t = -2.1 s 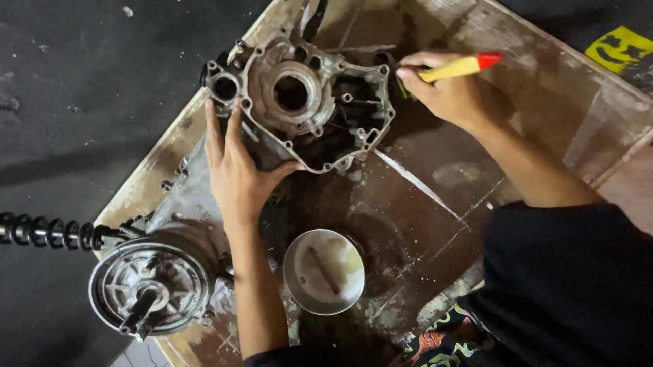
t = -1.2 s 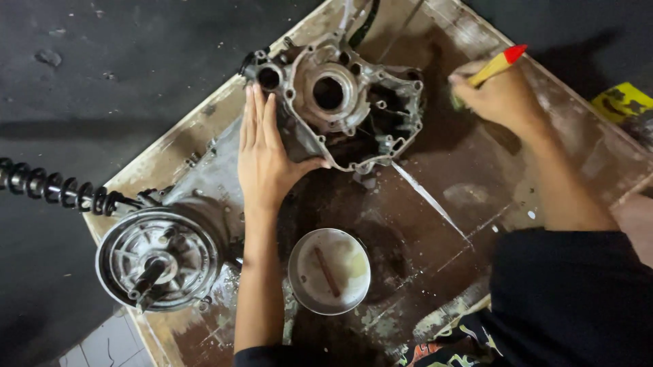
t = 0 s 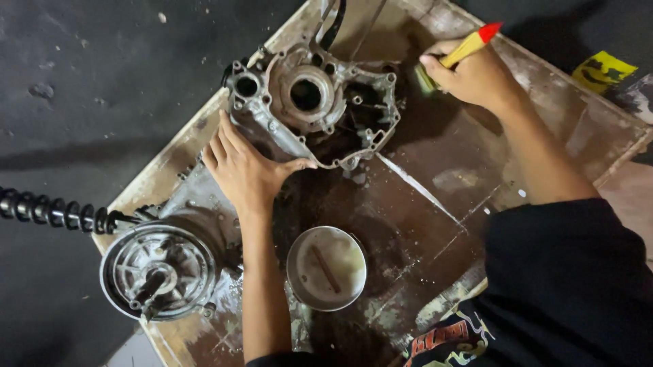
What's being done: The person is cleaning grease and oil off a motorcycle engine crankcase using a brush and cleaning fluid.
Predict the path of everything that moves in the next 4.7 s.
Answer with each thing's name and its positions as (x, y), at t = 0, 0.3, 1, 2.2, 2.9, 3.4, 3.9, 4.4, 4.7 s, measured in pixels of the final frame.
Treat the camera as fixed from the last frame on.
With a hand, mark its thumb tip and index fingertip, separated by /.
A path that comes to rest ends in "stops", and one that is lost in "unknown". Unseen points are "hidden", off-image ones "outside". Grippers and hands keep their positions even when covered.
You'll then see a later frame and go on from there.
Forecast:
yellow paintbrush with red tip: (454, 57) (435, 81) (451, 174) (190, 51) (171, 108) (183, 84) (201, 82) (205, 112) (175, 158)
metal engine crankcase with attached shock absorber: (233, 163) (233, 163) (233, 163) (233, 163) (233, 163) (233, 173) (240, 178) (244, 197) (245, 195)
left hand: (314, 163)/(216, 115) (313, 165)/(213, 118) (286, 195)/(251, 177) (262, 197)/(236, 177) (263, 215)/(241, 209) (165, 256)/(78, 266) (161, 279)/(109, 282) (192, 300)/(133, 307) (194, 297)/(137, 305)
right hand: (426, 62)/(428, 61) (411, 82)/(417, 90) (414, 187)/(411, 173) (203, 76)/(207, 57) (197, 120)/(196, 109) (189, 96)/(198, 79) (196, 96)/(206, 79) (201, 130)/(210, 124) (170, 180)/(177, 173)

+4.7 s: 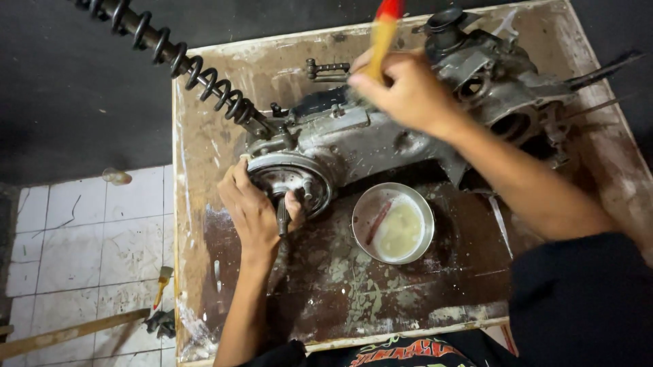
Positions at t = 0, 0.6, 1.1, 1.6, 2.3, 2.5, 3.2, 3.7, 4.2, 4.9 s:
yellow paintbrush with red tip: (377, 56) (567, 30) (589, 37) (582, 30) (578, 25) (610, 28) (567, 48) (595, 50) (593, 63) (576, 52)
metal engine crankcase with attached shock absorber: (388, 131) (406, 136) (411, 129) (404, 129) (405, 131) (405, 135) (409, 135) stops
left hand: (290, 186)/(243, 159) (290, 255)/(256, 154) (334, 153)/(321, 88) (332, 163)/(325, 101) (331, 161)/(328, 107) (332, 163)/(329, 109) (334, 163)/(330, 110) (343, 164)/(338, 116) (341, 163)/(340, 118) (337, 156)/(339, 116)
right hand: (358, 72)/(359, 70) (534, 37)/(539, 42) (552, 61)/(548, 52) (550, 59)/(546, 49) (536, 56)/(527, 47) (579, 53)/(568, 41) (547, 81)/(549, 73) (562, 59)/(558, 50) (554, 89)/(548, 73) (539, 74)/(524, 69)

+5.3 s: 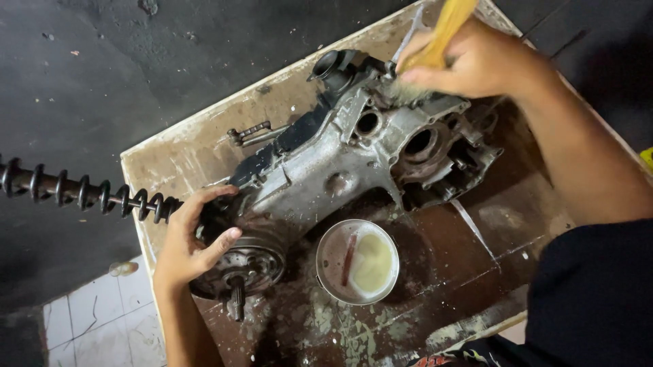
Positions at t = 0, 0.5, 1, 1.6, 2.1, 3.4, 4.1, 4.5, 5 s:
yellow paintbrush with red tip: (437, 46) (440, 36) (444, 19) (432, 51) (452, 30) (461, 27) (431, 52) (489, 206) (474, 192)
metal engine crankcase with attached shock absorber: (324, 173) (322, 169) (320, 170) (325, 172) (321, 175) (326, 192) stops
left hand: (240, 232)/(230, 193) (240, 234)/(231, 192) (240, 235)/(230, 193) (242, 237)/(233, 195) (260, 230)/(243, 185) (318, 195)/(289, 151) (302, 207)/(286, 161) (254, 283)/(240, 259) (253, 276)/(236, 256)
right hand: (408, 82)/(402, 77) (413, 76)/(411, 60) (431, 56)/(444, 48) (407, 86)/(407, 79) (442, 57)/(464, 68) (462, 56)/(499, 42) (432, 84)/(466, 80) (447, 173)/(455, 168) (448, 156)/(458, 157)

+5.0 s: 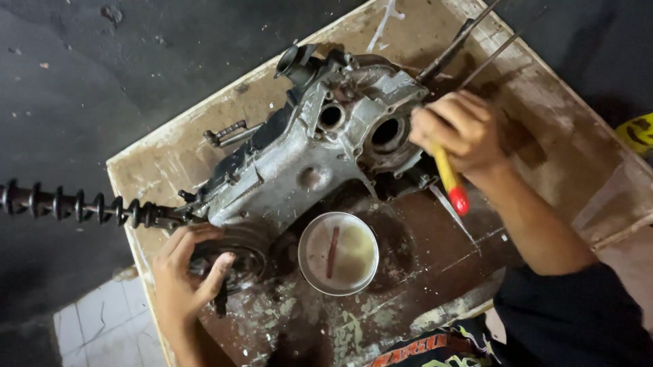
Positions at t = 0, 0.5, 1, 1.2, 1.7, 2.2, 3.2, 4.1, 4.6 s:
yellow paintbrush with red tip: (440, 158) (448, 136) (431, 184) (437, 138) (421, 153) (468, 162) (465, 200) (432, 223) (518, 133)
metal engine crankcase with attached shock absorber: (299, 168) (294, 164) (292, 167) (295, 163) (294, 170) (294, 177) (276, 163) (275, 153) (275, 153)
left hand: (232, 253)/(215, 236) (223, 258)/(203, 227) (238, 256)/(209, 232) (241, 250)/(213, 231) (236, 245)/(212, 233) (175, 301)/(171, 273) (154, 227)/(154, 219) (264, 177)/(238, 154) (235, 195)/(189, 203)
right hand: (413, 125)/(422, 126) (431, 115)/(436, 127) (395, 148)/(401, 144) (415, 116)/(421, 116) (407, 127)/(415, 130) (443, 147)/(452, 130) (448, 170)/(457, 157) (405, 183)/(411, 170) (511, 123)/(508, 110)

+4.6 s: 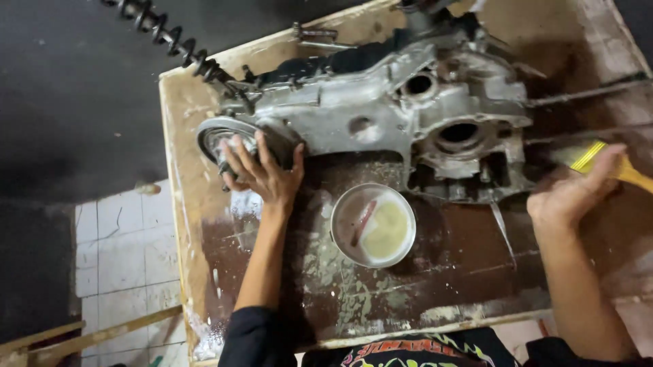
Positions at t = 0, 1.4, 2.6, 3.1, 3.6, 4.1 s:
yellow paintbrush with red tip: (612, 166) (371, 223) (547, 173) (548, 178) (540, 192) (549, 186)
metal engine crankcase with attached shock absorber: (352, 112) (352, 112) (353, 89) (356, 92) (357, 90) (364, 103)
left hand: (295, 143)/(253, 135) (318, 93)/(304, 64) (358, 37)/(344, 20) (357, 42)/(348, 17) (360, 49)/(351, 25) (436, 116)/(414, 37)
right hand: (611, 153)/(609, 139) (373, 230)/(367, 217) (504, 135)/(511, 127) (514, 151)/(521, 141) (519, 165)/(524, 155) (512, 142)/(521, 134)

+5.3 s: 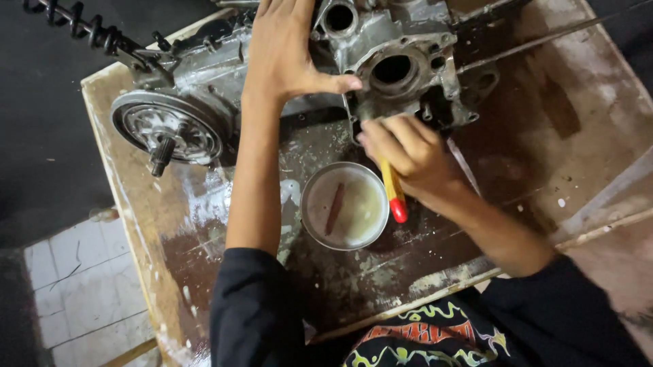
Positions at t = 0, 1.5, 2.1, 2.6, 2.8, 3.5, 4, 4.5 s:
yellow paintbrush with red tip: (388, 173) (547, 131) (559, 69) (500, 93) (515, 97) (508, 91) (513, 99) (501, 82)
metal engine crankcase with attached shock absorber: (286, 69) (294, 63) (290, 73) (288, 99) (290, 92) (272, 102) stops
left hand: (364, 93)/outside (330, 82)/(266, 14) (291, 138)/(256, 119) (186, 162)/(151, 159) (178, 155)/(149, 158) (143, 174)/(120, 172) (124, 167)/(104, 170) (126, 157)/(98, 165)
right hand: (366, 133)/(370, 118) (510, 100)/(519, 89) (561, 51)/(551, 44) (509, 77)/(477, 54) (522, 92)/(500, 67) (507, 73)/(481, 65) (507, 89)/(492, 76) (493, 68)/(483, 63)

